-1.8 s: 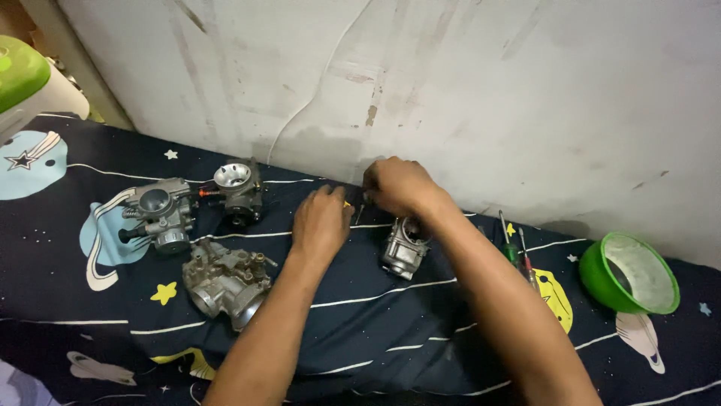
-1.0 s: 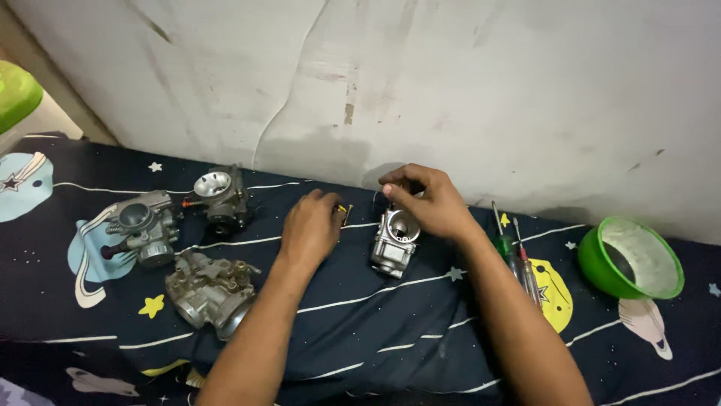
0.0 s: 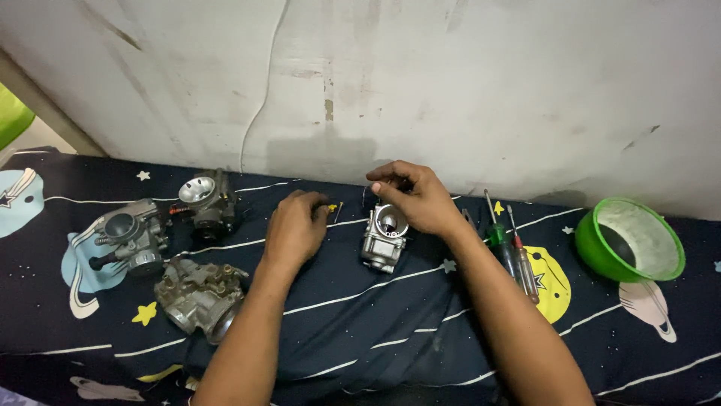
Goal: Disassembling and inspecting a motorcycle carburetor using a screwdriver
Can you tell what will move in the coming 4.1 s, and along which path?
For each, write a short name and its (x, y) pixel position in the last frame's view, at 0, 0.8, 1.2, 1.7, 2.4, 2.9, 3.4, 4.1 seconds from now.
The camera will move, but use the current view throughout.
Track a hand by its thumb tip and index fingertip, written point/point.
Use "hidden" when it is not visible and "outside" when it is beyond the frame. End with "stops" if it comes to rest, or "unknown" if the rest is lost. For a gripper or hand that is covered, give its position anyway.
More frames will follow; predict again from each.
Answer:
left hand: (324, 208)/(327, 202) (310, 208)/(319, 203) (311, 204)/(317, 199) (375, 219)/(382, 201) (403, 279)/(396, 203) (392, 274)/(403, 209) (381, 263)/(405, 209) (380, 264)/(407, 212)
right hand: (370, 187)/(367, 175) (371, 188)/(368, 177) (373, 186)/(372, 176) (382, 181)/(379, 172) (410, 217)/(406, 195) (413, 219)/(412, 209) (418, 220)/(418, 222) (415, 227)/(421, 232)

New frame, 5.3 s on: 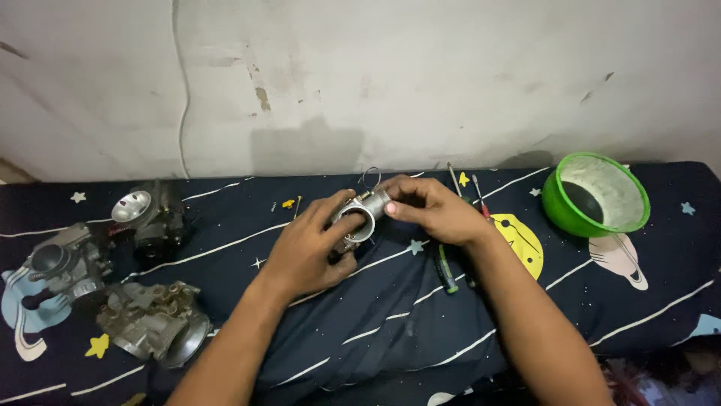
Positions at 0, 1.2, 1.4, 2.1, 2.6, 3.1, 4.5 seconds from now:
clean silver carburetor body: (355, 220) (353, 202) (356, 203) (353, 200) (354, 200) (347, 194) (355, 203)
metal throttle slide with needle: hidden hidden hidden (385, 201) (388, 199) (385, 190) (386, 182)
left hand: (345, 255)/(362, 220) (348, 227)/(370, 216) (353, 230)/(374, 219) (356, 234)/(371, 219) (352, 230)/(373, 219) (340, 224)/(366, 212) (343, 239)/(370, 203)
right hand: (381, 208)/(382, 212) (383, 216)/(387, 210) (387, 215)/(387, 211) (389, 211)/(388, 205) (393, 209)/(393, 205) (390, 202)/(393, 198) (394, 187)/(397, 184)

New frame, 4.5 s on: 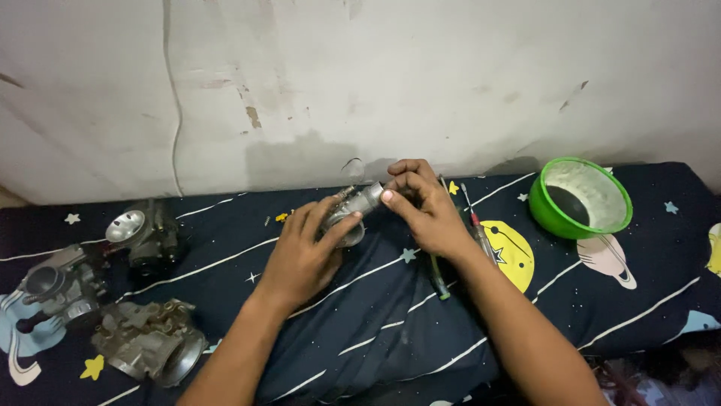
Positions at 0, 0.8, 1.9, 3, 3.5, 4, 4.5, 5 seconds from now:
metal throttle slide with needle: (375, 193) (369, 200) (399, 187) (396, 201) (401, 198) (399, 197) (387, 203) (389, 196)
left hand: (335, 249)/(360, 214) (355, 252)/(350, 218) stops
right hand: (383, 197)/(386, 194) (380, 208)/(383, 205) (409, 187)/(412, 187) (399, 192)/(406, 196) (398, 211)/(408, 195) (398, 206)/(408, 196) (391, 201)/(397, 206) (395, 194)/(400, 203)

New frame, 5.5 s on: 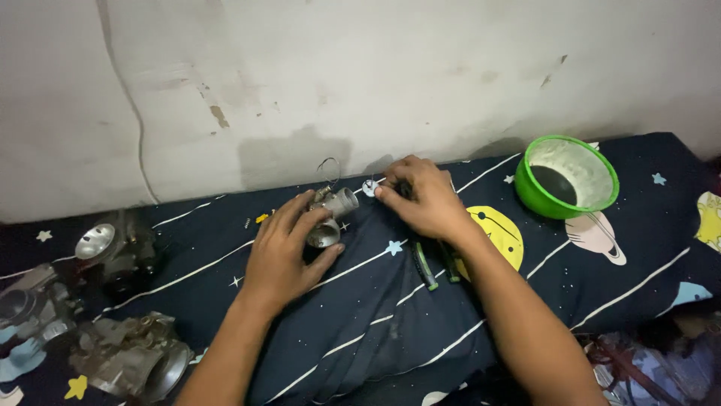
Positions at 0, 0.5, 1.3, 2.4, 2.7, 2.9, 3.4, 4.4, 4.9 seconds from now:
clean silver carburetor body: (330, 214) (328, 216) (310, 205) (318, 211) (319, 202) (326, 208) (321, 220) (327, 225) (325, 224)
screwdriver with clear and red handle: (470, 219) (470, 219) (470, 219) (470, 219) (470, 219) (470, 219) (470, 219) (470, 219) (466, 237)
left hand: (338, 248)/(329, 211) (333, 248)/(320, 201) (328, 234)/(286, 192) (299, 221)/(301, 182) (304, 223)/(290, 184) (329, 245)/(272, 179) (351, 266)/(270, 183) (342, 261)/(296, 186) (347, 259)/(291, 188)
right hand: (378, 191)/(387, 193) (364, 209)/(366, 199) (349, 217)/(351, 183) (334, 250)/(328, 195) (346, 230)/(342, 187) (352, 213)/(343, 194) (351, 214)/(335, 208) (460, 209)/(473, 194) (458, 208)/(471, 201)

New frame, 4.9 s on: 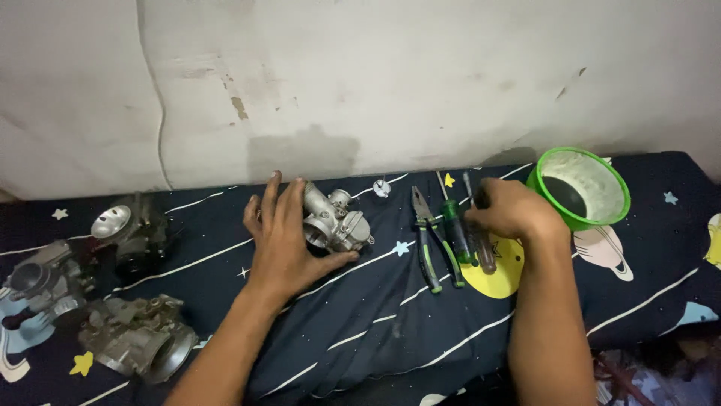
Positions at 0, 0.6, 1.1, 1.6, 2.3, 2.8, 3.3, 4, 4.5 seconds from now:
screwdriver with clear and red handle: (481, 237) (397, 202) (389, 194) (384, 187) (373, 189) (373, 191) (354, 204) (300, 228) (276, 252)
right hand: (467, 214)/(480, 208) (426, 197)/(417, 185) (410, 211)/(411, 178) (431, 172)/(449, 142) (420, 178)/(444, 149) (417, 183)/(443, 150) (407, 201)/(441, 147) (467, 202)/(453, 206) (465, 194)/(446, 232)

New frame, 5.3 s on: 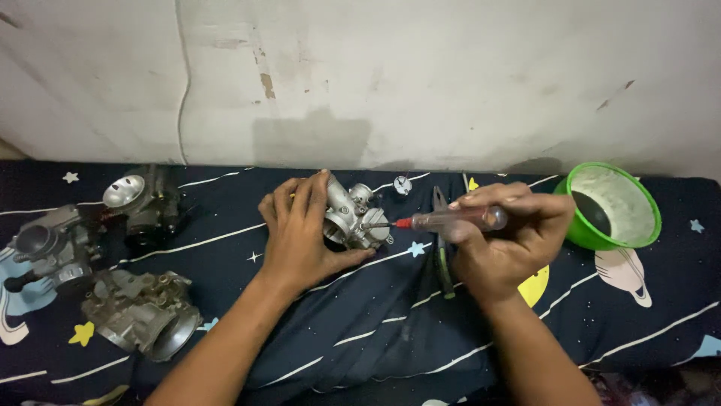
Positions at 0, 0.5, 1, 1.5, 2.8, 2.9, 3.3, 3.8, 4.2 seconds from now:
screwdriver with clear and red handle: (436, 221) (430, 222) (426, 217) (427, 225) (424, 227) (424, 228) (419, 219) stops
right hand: (441, 231)/(509, 210) (467, 233)/(483, 200) (451, 220)/(470, 192) (447, 235)/(471, 209) (437, 243)/(474, 219) (440, 240)/(472, 216) (460, 237)/(461, 196) (462, 225)/(473, 201) (467, 225)/(479, 198)

